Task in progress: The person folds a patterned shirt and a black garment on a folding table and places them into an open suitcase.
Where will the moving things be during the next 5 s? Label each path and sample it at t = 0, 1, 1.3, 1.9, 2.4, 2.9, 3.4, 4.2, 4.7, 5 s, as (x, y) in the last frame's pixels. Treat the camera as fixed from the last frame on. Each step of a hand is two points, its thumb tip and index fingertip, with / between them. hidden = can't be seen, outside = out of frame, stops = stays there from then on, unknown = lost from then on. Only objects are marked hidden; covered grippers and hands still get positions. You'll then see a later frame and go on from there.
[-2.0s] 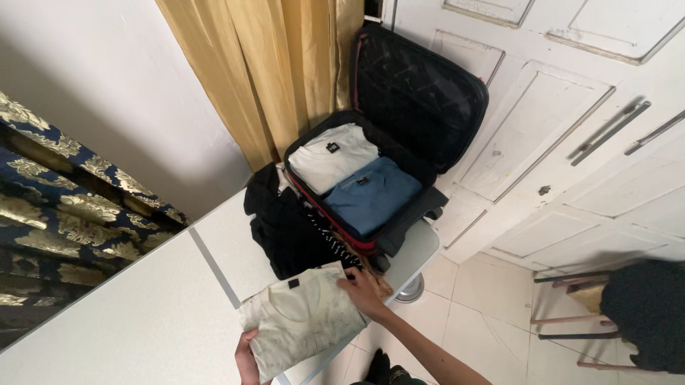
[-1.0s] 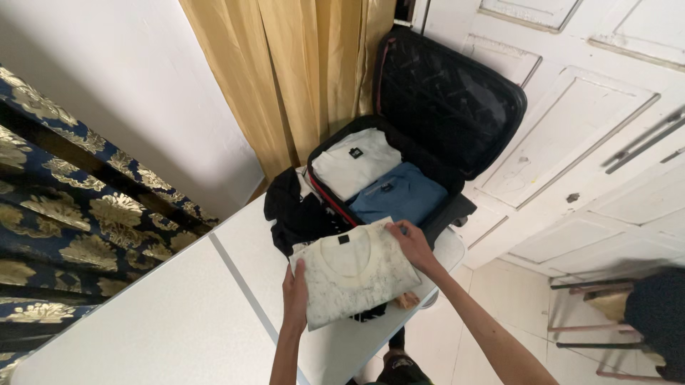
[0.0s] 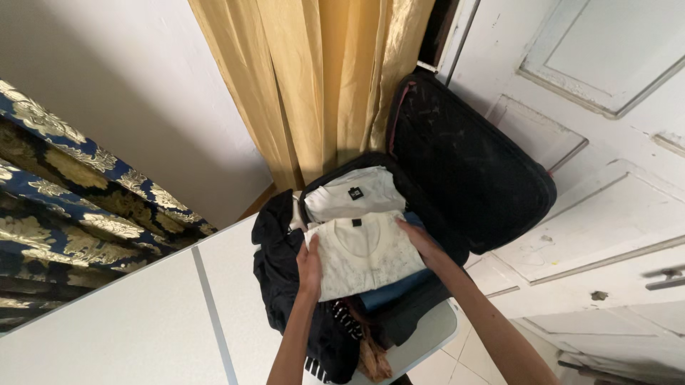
folded white patterned shirt: (364, 255) (354, 202) (355, 204) (351, 201) (345, 200) (345, 198) (348, 199) (345, 200) (357, 197) (357, 197)
left hand: (315, 236)/(315, 234) (332, 219)/(303, 195) (325, 222)/(319, 200) (328, 224)/(313, 199) (336, 225)/(320, 189) (341, 223)/(319, 187) (348, 207)/(337, 183) (346, 210)/(334, 187) (291, 256)/(283, 246) (330, 307)/(299, 275)
right hand: (398, 219)/(392, 228) (384, 193)/(386, 173) (390, 200)/(389, 181) (389, 203)/(387, 184) (349, 200)/(357, 174) (348, 202)/(355, 176) (351, 200)/(353, 177) (348, 200)/(350, 177) (356, 201)/(364, 181) (331, 226)/(332, 207)

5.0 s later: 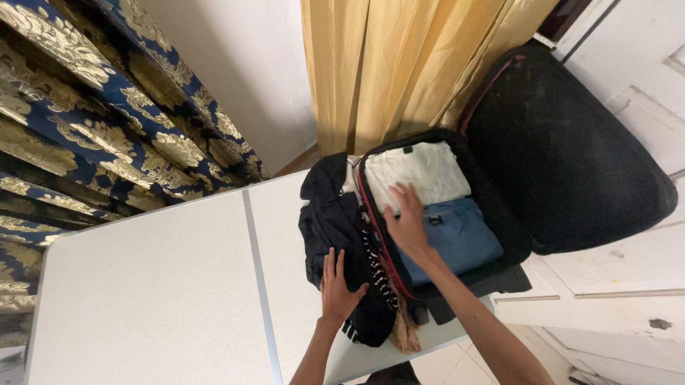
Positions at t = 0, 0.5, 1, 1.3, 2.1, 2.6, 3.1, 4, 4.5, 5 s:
black T-shirt: (335, 244) (339, 255) (319, 267) (291, 285) (260, 295) (241, 303) (239, 302) (234, 284) (253, 299) (251, 308)
left hand: (366, 287)/(342, 249) (345, 289)/(340, 288) (287, 303)/(287, 303) (247, 313)/(247, 310) (240, 365)/(213, 341) (182, 342)/(185, 333) (174, 363)/(178, 350) (225, 324)/(221, 314) outside/(233, 361) (196, 381)/(192, 368)
right hand: (386, 207)/(390, 187) (359, 280)/(358, 266) (319, 306)/(324, 287) (306, 309)/(306, 295) (289, 361)/(296, 327) (276, 324)/(282, 304) (284, 305)/(289, 305) (249, 324)/(254, 311) (284, 357)/(294, 345) (313, 320)/(313, 299)

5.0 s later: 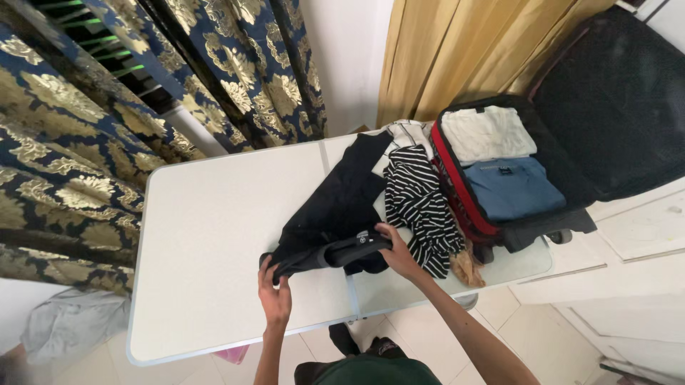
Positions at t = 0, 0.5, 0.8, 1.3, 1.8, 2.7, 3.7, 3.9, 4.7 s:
black T-shirt: (334, 219) (332, 240) (331, 246) (282, 225) (275, 220) (306, 225) (288, 261) (290, 254) (299, 239)
left hand: (283, 275)/(280, 264) (268, 243)/(262, 235) (291, 260)/(279, 256) (282, 248)/(274, 239) (234, 244)/(238, 224) (308, 247)/(302, 234) (287, 224)/(278, 227) (271, 261)/(257, 244) (237, 272)/(217, 248)
right hand: (380, 244)/(380, 227) (367, 212)/(349, 222) (353, 193)/(330, 209) (265, 198)/(257, 186) (351, 165)/(340, 171) (353, 194)/(341, 194) (319, 234)/(324, 224) (342, 215)/(343, 205) (386, 214)/(384, 199)

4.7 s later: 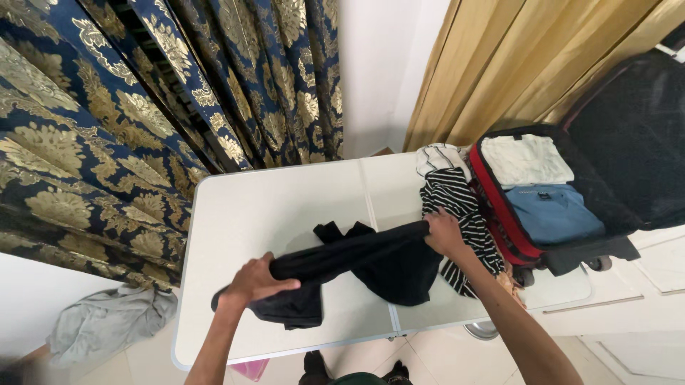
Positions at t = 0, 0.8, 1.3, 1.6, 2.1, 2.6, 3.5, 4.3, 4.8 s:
black T-shirt: (348, 260) (340, 224) (316, 126) (305, 186) (314, 218) (315, 220) (308, 235) (317, 236) (323, 232)
left hand: (294, 291)/(272, 268) (268, 230)/(272, 245) (230, 144)/(220, 152) (244, 228)/(224, 224) (252, 294)/(239, 265) (243, 302)/(239, 291) (235, 331)/(225, 312) (209, 319)/(207, 321) (213, 308)/(218, 311)
right hand: (429, 236)/(427, 222) (402, 183)/(401, 186) (398, 102)/(400, 93) (391, 202)/(386, 187) (396, 277)/(385, 256) (402, 274)/(397, 267) (407, 280)/(407, 280) (427, 286)/(425, 292) (430, 283)/(434, 285)

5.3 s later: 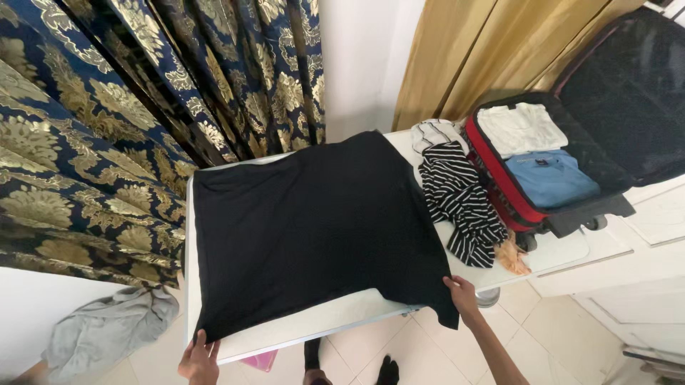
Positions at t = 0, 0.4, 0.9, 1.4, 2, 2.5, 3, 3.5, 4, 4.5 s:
black T-shirt: (319, 230) (308, 239) (311, 226) (311, 237) (311, 243) (315, 235) (316, 240) (317, 242) (314, 237) (323, 245)
left hand: (202, 326)/(199, 328) (195, 340)/(172, 349) (272, 328)/(252, 309) (328, 319)/(328, 313) (364, 288)/(355, 291) (344, 323)/(340, 317) (272, 334)/(245, 318) (272, 338)/(241, 315) (270, 327)/(243, 310) (253, 307)/(240, 293)
right hand: (443, 274)/(441, 276) (439, 288)/(438, 298) (435, 295)/(436, 303) (429, 289)/(426, 299) (430, 283)/(415, 287) (433, 302)/(429, 313) (424, 262)/(427, 245) (427, 250)/(435, 234) (427, 250)/(436, 243) (417, 231)/(421, 225)

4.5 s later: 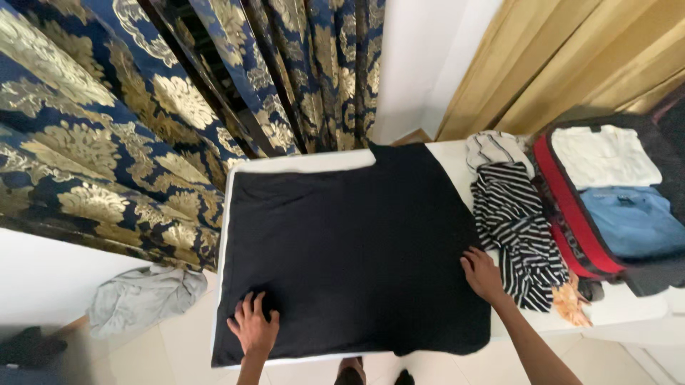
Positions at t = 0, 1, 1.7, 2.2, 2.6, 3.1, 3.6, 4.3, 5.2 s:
black T-shirt: (353, 257) (343, 224) (342, 226) (345, 227) (343, 239) (345, 247) (347, 253) (345, 253) (347, 246)
left hand: (273, 310)/(261, 294) (272, 205)/(264, 185) (280, 189)/(258, 172) (320, 221)/(308, 201) (256, 284)/(242, 263) (307, 317)/(291, 292) (286, 335)/(267, 307) (317, 338)/(303, 311) (270, 336)/(260, 327)
right hand: (459, 256)/(464, 249) (418, 191)/(424, 174) (395, 177)/(407, 157) (357, 212)/(362, 189) (436, 256)/(439, 236) (431, 292)/(433, 272) (465, 304)/(472, 285) (453, 312)/(457, 293) (477, 307)/(489, 301)

